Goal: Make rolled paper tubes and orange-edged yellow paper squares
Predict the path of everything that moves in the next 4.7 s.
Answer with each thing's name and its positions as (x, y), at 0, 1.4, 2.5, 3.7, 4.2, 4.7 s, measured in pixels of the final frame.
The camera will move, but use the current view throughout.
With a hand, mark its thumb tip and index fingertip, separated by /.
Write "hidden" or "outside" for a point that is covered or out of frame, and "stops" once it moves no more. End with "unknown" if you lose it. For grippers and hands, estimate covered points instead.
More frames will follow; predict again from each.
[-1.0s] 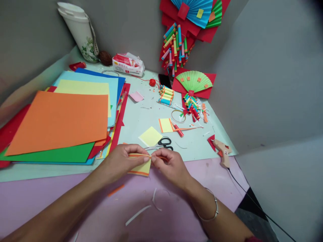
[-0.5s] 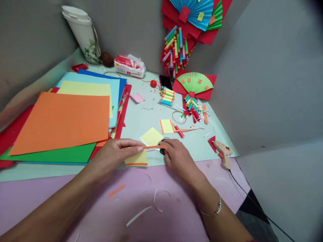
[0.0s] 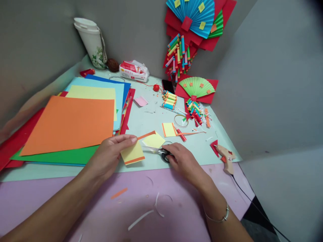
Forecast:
yellow paper square with two orange edges: (132, 153) (135, 154) (136, 155) (133, 158) (133, 162) (133, 162)
black-handled scissors: (160, 152) (153, 158) (152, 158) (166, 157) (164, 162) (164, 162)
short orange paper strip: (147, 134) (147, 134) (147, 135) (137, 145) stops
left hand: (139, 137)/(138, 140) (139, 139)/(138, 140) (140, 140)/(139, 141) (142, 150)/(140, 141) (142, 154)/(143, 146) (142, 155)/(144, 147)
right hand: (172, 156)/(162, 148) (158, 169)/(150, 156) (157, 169)/(149, 155) (172, 166)/(162, 154) (171, 170)/(160, 158) (170, 170)/(159, 159)

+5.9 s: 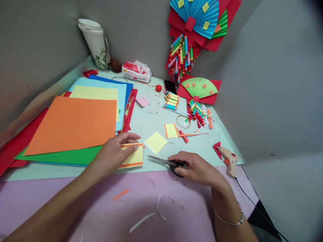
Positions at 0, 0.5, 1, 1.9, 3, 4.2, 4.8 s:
yellow paper square with two orange edges: (133, 155) (136, 141) (146, 130) stops
black-handled scissors: (170, 163) (156, 181) (151, 186) (153, 184) stops
yellow paper square: (156, 143) (156, 143) (156, 143) (156, 142) (152, 154) (149, 163) (150, 164)
left hand: (141, 146)/(139, 140) (139, 132)/(138, 130) (146, 123)/(148, 121) (149, 157)/(152, 146) (152, 148)/(149, 147) (150, 154)/(153, 155) (149, 155)/(151, 160)
right hand: (179, 170)/(167, 162) (168, 187)/(156, 185) (162, 189)/(153, 190) (162, 139)/(162, 134) (158, 147)/(155, 146) (153, 153)/(150, 153) (153, 153)/(150, 155)

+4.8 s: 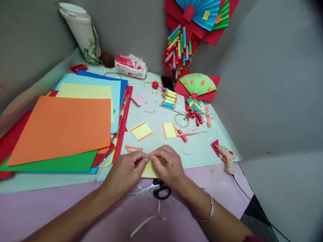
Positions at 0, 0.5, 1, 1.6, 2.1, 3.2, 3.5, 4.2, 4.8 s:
yellow paper square: (149, 169) (150, 169) (150, 164) (159, 184) (160, 184) (153, 164) (150, 161) (148, 162) (149, 165)
long orange paper strip: (191, 134) (191, 134) (191, 134) (191, 134) (191, 134) (191, 134) (198, 131) (154, 155) (151, 155)
short orange paper strip: (134, 148) (134, 148) (134, 148) (134, 148) (132, 148) (164, 139) stops
left hand: (148, 159)/(150, 163) (148, 159)/(150, 163) (145, 155)/(146, 157) (154, 171)/(155, 177) (155, 171)/(155, 178) (150, 155)/(149, 157) (146, 152)/(144, 153) (147, 153)/(150, 152) (149, 155)/(154, 153)
right hand: (152, 156)/(149, 158) (153, 155)/(149, 158) (162, 152)/(160, 153) (167, 146)/(171, 154) (138, 150)/(142, 151) (175, 140)/(171, 139) (183, 136)/(177, 132) (155, 157)/(155, 156) (155, 157)/(155, 156)

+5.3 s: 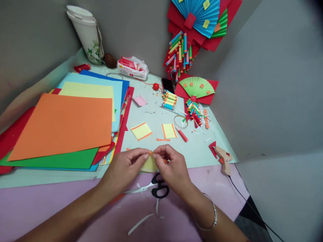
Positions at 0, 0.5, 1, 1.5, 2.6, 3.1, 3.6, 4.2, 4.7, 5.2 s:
left hand: (149, 155)/(154, 152) (148, 155)/(153, 155) (145, 151)/(146, 152) (146, 150)/(147, 152) (150, 155)/(151, 155) (148, 151)/(145, 156) (147, 150)/(144, 155) (144, 147)/(142, 155) (145, 149)/(144, 157) (143, 148)/(141, 156)
right hand: (155, 155)/(154, 155) (155, 156)/(153, 156) (154, 157)/(154, 155) (155, 157)/(155, 152) (155, 157)/(154, 158) (154, 158)/(153, 156) (154, 157)/(154, 158) (160, 157)/(157, 158) (156, 157)/(156, 161) (160, 156)/(161, 158)

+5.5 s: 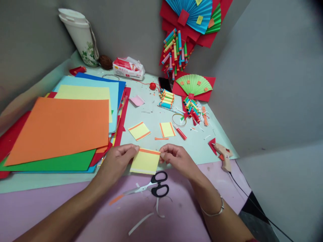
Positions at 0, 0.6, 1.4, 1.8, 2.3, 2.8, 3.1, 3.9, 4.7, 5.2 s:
black-handled scissors: (151, 186) (151, 186) (151, 186) (151, 186) (149, 188) (147, 202) (147, 209) (155, 161) stops
yellow paper square: (145, 161) (147, 161) (143, 168) (135, 162) (134, 158) (131, 154) (130, 154) (132, 155) (136, 158) (136, 158)
long orange paper strip: (152, 152) (154, 152) (149, 160) (147, 145) (144, 136) (144, 131) (145, 132) (144, 133) (148, 135) (146, 134)
left hand: (142, 147)/(141, 158) (143, 148)/(143, 157) (152, 163)/(150, 164) (143, 148)/(141, 150) (140, 144)/(137, 145) (135, 139)/(135, 140) (135, 140)/(136, 141) (135, 140)/(136, 141) (139, 144)/(139, 145) (139, 143)/(140, 143)
right hand: (161, 156)/(160, 156) (160, 154)/(160, 158) (156, 162)/(153, 164) (156, 172)/(154, 176) (165, 191)/(153, 191) (158, 210)/(142, 197) (161, 219)/(141, 206) (161, 172)/(151, 157) (160, 170)/(151, 157) (159, 169)/(150, 156)

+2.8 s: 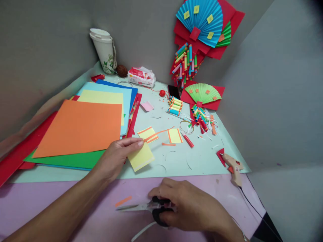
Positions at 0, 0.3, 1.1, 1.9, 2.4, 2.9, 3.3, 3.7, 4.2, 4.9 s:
black-handled scissors: (152, 207) (153, 214) (163, 166) (162, 165) (162, 164) (162, 163) (164, 161) (164, 160) (162, 163) (162, 163)
yellow paper square: (141, 156) (140, 156) (142, 157) (145, 161) (145, 161) (145, 161) (143, 161) (143, 162) stops
long orange paper strip: (154, 135) (154, 136) (154, 136) (157, 139) (156, 138) (151, 138) (149, 139) (149, 138) (128, 140) (150, 141)
left hand: (145, 142)/(145, 143) (145, 143)/(145, 144) (146, 143)/(146, 144) (149, 147)/(148, 148) (149, 146)/(149, 146) (149, 145)/(149, 147) (149, 146)/(148, 149) (150, 147)/(149, 150) (150, 150)/(150, 151) (151, 151)/(149, 153)
right hand: (164, 217)/(148, 200) (166, 227)/(147, 210) (168, 177)/(159, 161) (167, 175)/(159, 161) (166, 174)/(158, 160) (165, 173)/(158, 160) (168, 170)/(161, 157) (169, 170)/(161, 158) (167, 174)/(159, 159) (167, 173)/(159, 159)

